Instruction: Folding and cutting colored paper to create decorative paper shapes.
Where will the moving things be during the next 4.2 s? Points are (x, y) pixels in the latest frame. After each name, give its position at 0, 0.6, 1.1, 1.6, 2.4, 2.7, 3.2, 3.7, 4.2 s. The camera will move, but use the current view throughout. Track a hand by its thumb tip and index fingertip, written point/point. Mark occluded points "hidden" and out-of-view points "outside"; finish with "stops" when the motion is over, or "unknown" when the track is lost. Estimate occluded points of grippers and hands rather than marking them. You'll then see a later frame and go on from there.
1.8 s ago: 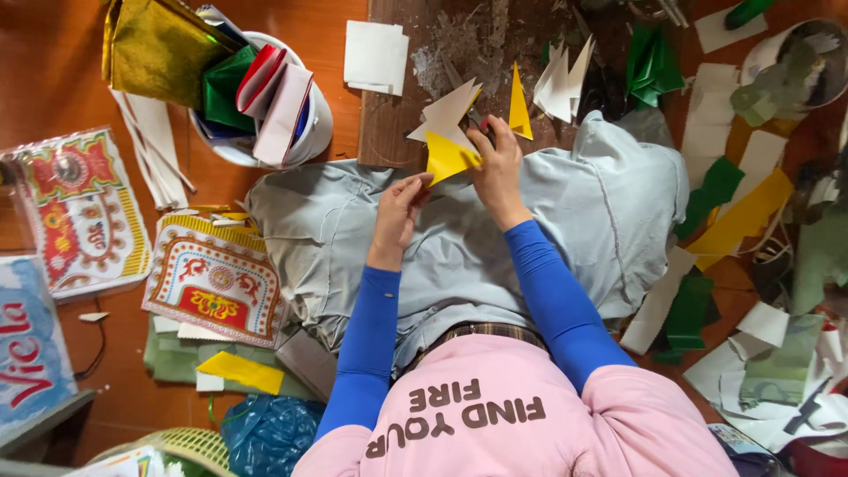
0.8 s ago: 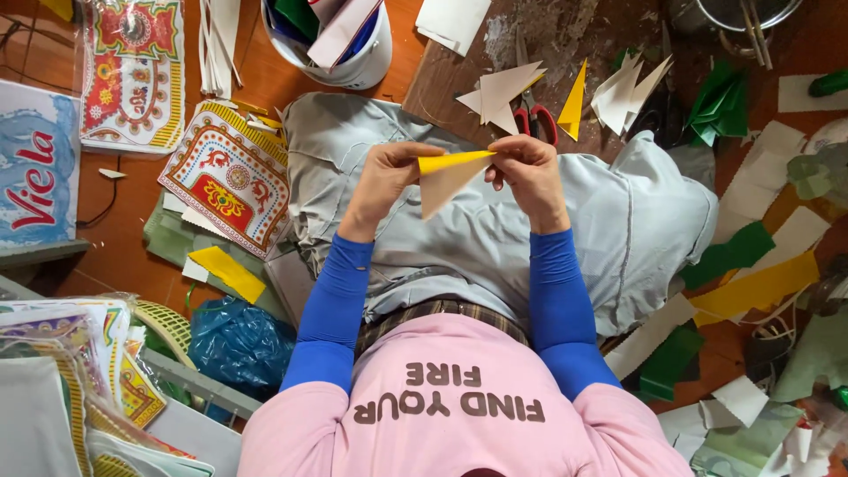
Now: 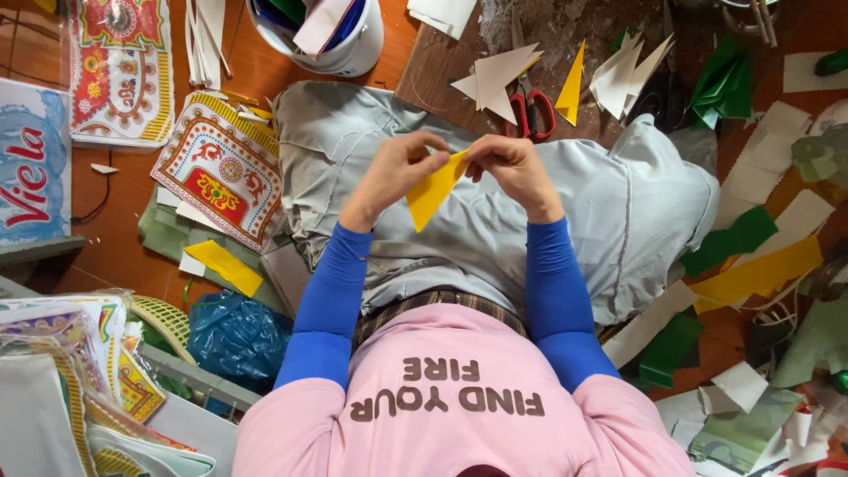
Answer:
yellow paper triangle with white back: (433, 188) (437, 182) (446, 185) (450, 189) (466, 161) (464, 157) (453, 142) (448, 169) (454, 179)
left hand: (443, 157)/(445, 154) (446, 154)/(445, 154) (450, 151)/(451, 152) (456, 150)/(456, 151) (436, 162)/(438, 158) (431, 156)/(437, 155) (443, 152)/(443, 139) (431, 173)/(448, 157) (460, 180)/(464, 190)
right hand: (477, 157)/(467, 159) (473, 149)/(464, 118) (460, 147)/(459, 147) (470, 137)/(465, 141) (498, 125)/(493, 127) (504, 125)/(498, 124) (493, 136)/(492, 129) (492, 155)/(487, 145) (476, 168)/(462, 158)

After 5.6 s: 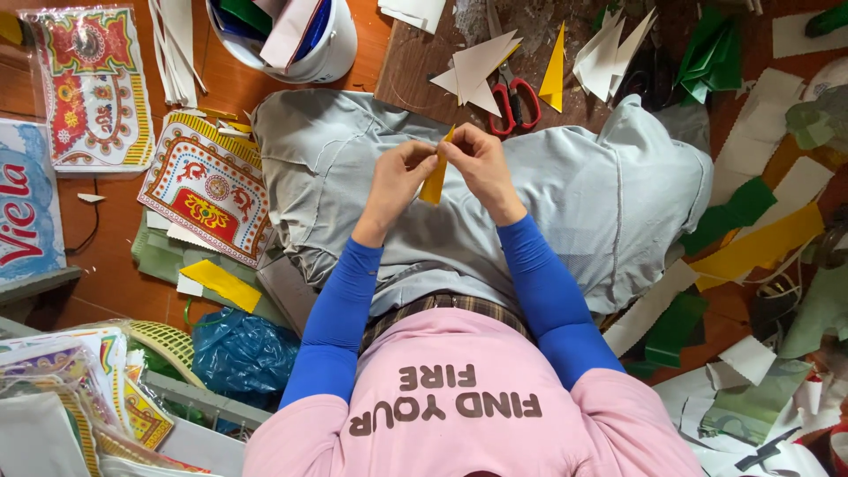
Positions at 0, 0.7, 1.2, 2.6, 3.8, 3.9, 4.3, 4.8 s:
yellow paper triangle with white back: (436, 172) (457, 161) (514, 106) (555, 98) stops
yellow paper triangle with white back: hidden hidden hidden (439, 131) (398, 161) (408, 177) (422, 160) (414, 172)
yellow paper triangle with white back: hidden hidden hidden hidden (477, 105) (470, 114) (452, 101) (452, 101)
left hand: (435, 158)/(436, 153) (436, 176)/(435, 179) (448, 160)/(447, 163) (428, 127)/(437, 128) (408, 144)/(387, 111) (426, 166)/(407, 116) (402, 147)/(433, 147) (399, 181)/(418, 167)
right hand: (442, 143)/(445, 147) (469, 119)/(470, 126) (509, 103)/(506, 107) (453, 160)/(460, 146) (482, 120)/(500, 101) (461, 140)/(475, 96) (449, 157)/(446, 152) (462, 147)/(455, 146)

